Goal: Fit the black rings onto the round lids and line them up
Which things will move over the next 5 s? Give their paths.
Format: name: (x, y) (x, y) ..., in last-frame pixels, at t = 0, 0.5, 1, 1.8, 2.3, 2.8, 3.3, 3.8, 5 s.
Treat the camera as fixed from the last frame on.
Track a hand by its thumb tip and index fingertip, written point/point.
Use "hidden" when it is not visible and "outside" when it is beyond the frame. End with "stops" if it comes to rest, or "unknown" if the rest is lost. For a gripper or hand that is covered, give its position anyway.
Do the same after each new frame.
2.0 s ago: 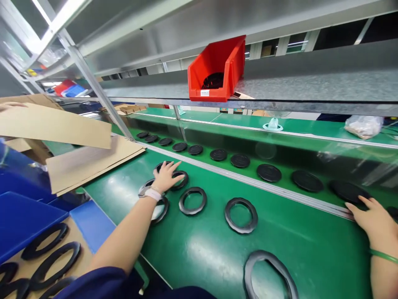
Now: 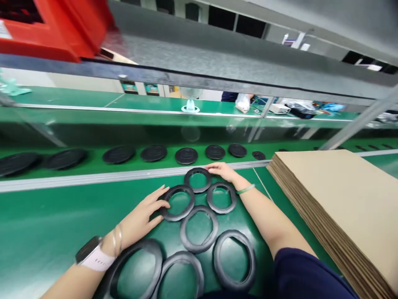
small black ring: (177, 203) (171, 203) (163, 187) (170, 194) stops
round black lid: (259, 155) (259, 155) (252, 153) (223, 151) (170, 192) stops
left hand: (162, 215)/(169, 208) (183, 215)/(181, 208) (160, 195)/(162, 192) (172, 210)/(166, 203) (176, 209)/(168, 194) (177, 208)/(168, 191) (177, 208)/(169, 194) (177, 209)/(167, 196) (177, 209)/(169, 189)
right hand: (209, 170)/(204, 167) (237, 154)/(235, 152) (253, 154)/(251, 153) (228, 147)/(228, 146) (175, 194)/(174, 193) (173, 195)/(172, 194) (175, 195)/(173, 195) (174, 195)/(174, 194) (179, 181)/(180, 178)

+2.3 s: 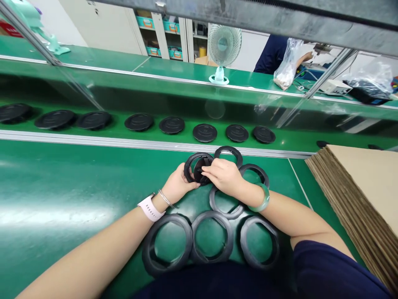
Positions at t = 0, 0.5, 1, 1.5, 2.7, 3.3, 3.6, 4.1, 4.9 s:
small black ring: (198, 169) (200, 169) (200, 169) (201, 169) (202, 170) (198, 169) (200, 171) (280, 125) (273, 134)
small black ring: (228, 156) (228, 156) (228, 156) (228, 156) (228, 156) (228, 156) (228, 156) (228, 156) (205, 164)
round black lid: (202, 169) (201, 169) (200, 169) (201, 169) (202, 170) (198, 170) (199, 171) (280, 125) (273, 134)
left hand: (202, 185)/(194, 169) (203, 184)/(194, 166) (203, 184)/(195, 169) (203, 185)/(194, 171) (204, 186)/(196, 165) (196, 170)/(194, 165) (197, 171)/(193, 168) (198, 174)/(199, 165) (198, 181)/(206, 171)
right hand: (203, 172)/(202, 170) (201, 172)/(200, 170) (203, 172)/(200, 171) (202, 172)/(201, 171) (208, 159)/(208, 156) (201, 169)/(204, 157) (201, 172)/(204, 160) (273, 131)/(276, 124) (235, 144)/(231, 143)

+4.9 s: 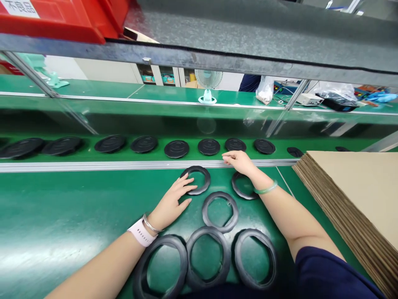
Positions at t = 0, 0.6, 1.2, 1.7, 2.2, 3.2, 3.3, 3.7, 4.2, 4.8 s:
small black ring: (195, 180) (195, 181) (185, 172) (189, 178) (192, 183) (187, 182) stops
round black lid: (295, 152) (295, 152) (295, 152) (295, 153) (278, 151) (180, 182) (181, 182) (182, 182) stops
left hand: (190, 198)/(198, 187) (191, 203)/(198, 190) (177, 179)/(180, 179) (187, 189)/(181, 173) (189, 195)/(185, 180) (192, 196)/(185, 182) stops
right hand: (224, 158)/(221, 157) (231, 155)/(229, 153) (235, 152)/(233, 151) (281, 150)/(283, 144) (280, 150)/(280, 151) (191, 181)/(190, 179) (190, 182)/(189, 180) (192, 184)/(191, 184) (191, 185)/(191, 183) (193, 185)/(187, 179)

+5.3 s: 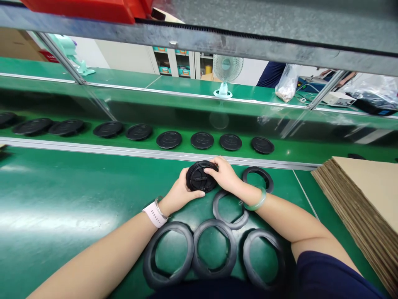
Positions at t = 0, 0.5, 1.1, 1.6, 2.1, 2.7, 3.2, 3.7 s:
small black ring: (202, 177) (204, 180) (288, 128) (299, 144) stops
small black ring: (257, 181) (257, 181) (257, 181) (258, 180) (202, 175) (197, 171) (200, 174) (202, 176)
round black lid: (202, 177) (204, 180) (288, 128) (299, 144) stops
left hand: (204, 193)/(195, 170) (199, 180)/(196, 171) (198, 180)/(199, 172) (200, 182)/(201, 175) (205, 194)/(210, 179) (194, 175)/(198, 174) (198, 182)/(202, 182) (200, 184)/(200, 174)
right hand: (205, 170)/(209, 168) (201, 181)/(203, 167) (283, 134)/(289, 127) (261, 165)/(267, 166) (220, 175)/(216, 171) (230, 170)/(221, 164) stops

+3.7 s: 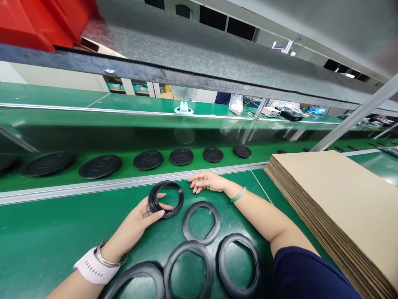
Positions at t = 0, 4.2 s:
small black ring: (166, 199) (153, 213)
left hand: (165, 209)/(165, 197) (167, 227)/(165, 210)

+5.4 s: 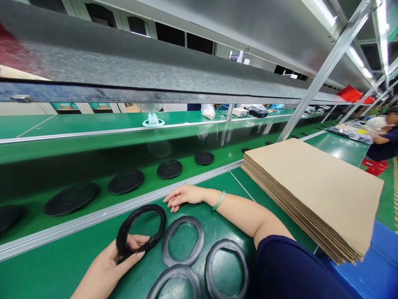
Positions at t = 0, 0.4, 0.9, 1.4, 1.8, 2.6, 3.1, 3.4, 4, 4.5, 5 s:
round black lid: (246, 150) (246, 150) (246, 150) (246, 150) (246, 150) (241, 154) (227, 157) (222, 157) (213, 160) (93, 246) (112, 237)
left hand: (144, 248)/(135, 250) (145, 247)/(136, 250) (145, 247)/(137, 250) (144, 248)/(136, 249) (144, 246)/(139, 238) (142, 246)/(136, 237) (142, 245)/(136, 234) (144, 245)/(137, 236) (144, 248)/(139, 237) (144, 244)/(134, 230) (144, 244)/(134, 228)
right hand: (173, 206)/(164, 203) (172, 206)/(164, 203) (172, 207)/(164, 203) (172, 207)/(164, 204) (171, 208)/(164, 204) (230, 154)/(234, 152) (229, 154)/(229, 155) (227, 156)/(228, 156) (217, 157)/(218, 157) (138, 225)/(139, 225) (140, 231)/(140, 229)

